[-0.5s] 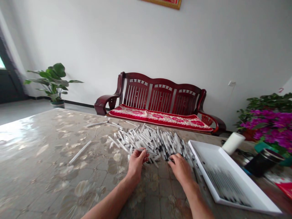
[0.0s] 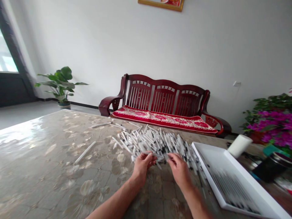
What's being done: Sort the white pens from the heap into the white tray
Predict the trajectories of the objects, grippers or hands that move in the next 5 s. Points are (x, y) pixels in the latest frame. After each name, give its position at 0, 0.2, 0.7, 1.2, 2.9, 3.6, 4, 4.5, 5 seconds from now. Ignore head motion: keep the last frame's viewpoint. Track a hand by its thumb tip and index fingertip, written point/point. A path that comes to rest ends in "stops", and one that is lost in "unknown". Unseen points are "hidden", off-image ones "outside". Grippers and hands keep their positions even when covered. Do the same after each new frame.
white pen: (154, 156) (157, 157) (155, 156) (156, 155) (204, 160) hidden hidden hidden hidden
white pen with black tip: hidden hidden hidden hidden hidden hidden (159, 162) (152, 158) (142, 151)
left hand: (154, 153)/(151, 153) (155, 154)/(152, 154) (157, 155)/(154, 156) (155, 154)/(152, 154) (160, 161)/(157, 162) (159, 162)/(158, 162) (157, 156)/(155, 159) (151, 151)/(149, 156) (140, 148)/(140, 150)
right hand: (170, 158)/(166, 155) (167, 159)/(163, 158) (166, 161)/(162, 159) (164, 159)/(164, 153) (201, 152)/(200, 154) (179, 149)/(178, 152) (165, 165)/(161, 162) (173, 157)/(172, 160) (170, 164)/(168, 167)

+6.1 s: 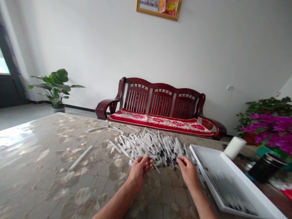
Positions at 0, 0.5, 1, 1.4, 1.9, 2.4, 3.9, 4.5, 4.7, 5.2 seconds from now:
white pen with black tip: (148, 158) (148, 158) (149, 159) (151, 160) (152, 161) (152, 160) (153, 161) stops
left hand: (150, 154)/(148, 158) (150, 154)/(148, 157) (153, 156)/(151, 159) (155, 157)/(152, 159) (156, 158)/(153, 160) (154, 157)/(152, 160) (156, 159)/(153, 162) (157, 160)/(155, 163) stops
right hand: (177, 158)/(175, 160) (170, 165)/(167, 165) (166, 160)/(164, 160) (163, 161)/(163, 160) (163, 162)/(163, 160) (164, 161)/(163, 161) (163, 163)/(161, 162) (163, 162)/(162, 166) (164, 160)/(163, 170) (163, 162)/(162, 169)

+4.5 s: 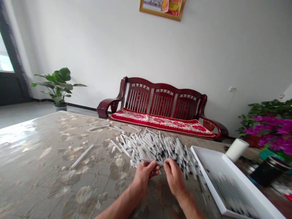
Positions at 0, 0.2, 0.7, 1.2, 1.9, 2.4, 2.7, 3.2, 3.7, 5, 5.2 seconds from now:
white pen with black tip: (155, 162) (155, 163) (155, 162) (158, 165) (160, 186) (146, 156) (148, 158) (153, 161) (153, 161) (155, 162) (157, 165)
left hand: (158, 160)/(156, 163) (159, 161)/(156, 164) (159, 161)/(157, 165) (161, 164)/(158, 166) (166, 172)/(166, 190) (149, 154)/(146, 154) (150, 155)/(147, 156) (153, 157)/(150, 158) (153, 157)/(149, 158) (159, 162)/(156, 162) (163, 168)/(160, 167)
right hand: (164, 162)/(163, 167) (166, 161)/(164, 171) (164, 163)/(163, 170) (166, 160)/(165, 170) (167, 164)/(168, 176) (168, 165)/(162, 160) (164, 164)/(160, 163) (164, 163)/(159, 161) (164, 163)/(160, 161) (162, 170)/(158, 167) (165, 173)/(161, 171)

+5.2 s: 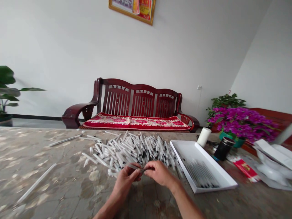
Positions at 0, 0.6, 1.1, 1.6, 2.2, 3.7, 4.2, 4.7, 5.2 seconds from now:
white pen with black tip: (137, 168) (138, 169) (138, 166) (138, 166) (136, 167) (133, 164) (135, 166) (128, 165) (119, 162)
left hand: (142, 169)/(140, 168) (140, 168)/(139, 168) (139, 165)/(136, 165) (136, 163)/(135, 165) (136, 163)/(133, 166) (133, 161)/(131, 163) (133, 161)/(131, 164) (128, 159)/(128, 163) (122, 159)/(119, 160)
right hand: (145, 173)/(141, 173) (147, 174)/(144, 173) (150, 167)/(150, 163) (149, 167)/(147, 164) (147, 164)/(147, 173) (155, 162)/(152, 162) (153, 168)/(150, 169) (155, 163)/(152, 164) (155, 166)/(154, 159)

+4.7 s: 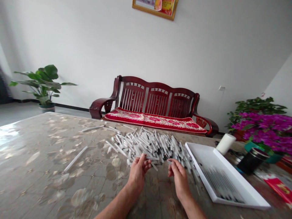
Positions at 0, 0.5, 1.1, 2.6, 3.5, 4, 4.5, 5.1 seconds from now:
white pen with black tip: (145, 159) (137, 154) (141, 156) (148, 157) (150, 159) (151, 155) (163, 153) (202, 147)
left hand: (146, 153)/(145, 157) (140, 152)/(137, 153) (144, 152)/(142, 156) (148, 154)/(145, 156) (152, 157)/(149, 159) (149, 154)/(145, 154) (159, 164)/(156, 158) (164, 173)/(160, 172)
right hand: (171, 162)/(168, 162) (170, 165)/(168, 158) (159, 161)/(158, 157) (164, 163)/(160, 161) (160, 167)/(156, 165) (160, 163)/(159, 154) (165, 151)/(163, 151) (198, 146)/(200, 149)

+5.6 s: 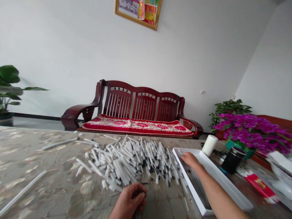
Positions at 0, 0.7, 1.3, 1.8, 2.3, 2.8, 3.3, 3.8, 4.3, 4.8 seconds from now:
white pen barrel: hidden hidden (138, 177) (129, 176) (127, 171) (127, 167) (126, 167) (124, 169) (123, 175) (138, 182)
left hand: (147, 195)/(146, 195) (139, 194)/(145, 193) (137, 177)/(139, 173) (131, 172)/(134, 174) (128, 174)/(132, 169) (123, 173)/(127, 167) (120, 172)/(124, 167) (120, 173)/(125, 167) (119, 174)/(127, 172) (133, 181)/(139, 177)
right hand: (182, 158)/(183, 161) (152, 160)/(152, 159) (145, 177)/(142, 181) (148, 171)/(149, 170) (151, 170)/(151, 172) (160, 166)/(156, 166) (156, 167)/(153, 169) (157, 167)/(154, 169) (155, 171)/(152, 173) (143, 183)/(138, 181)

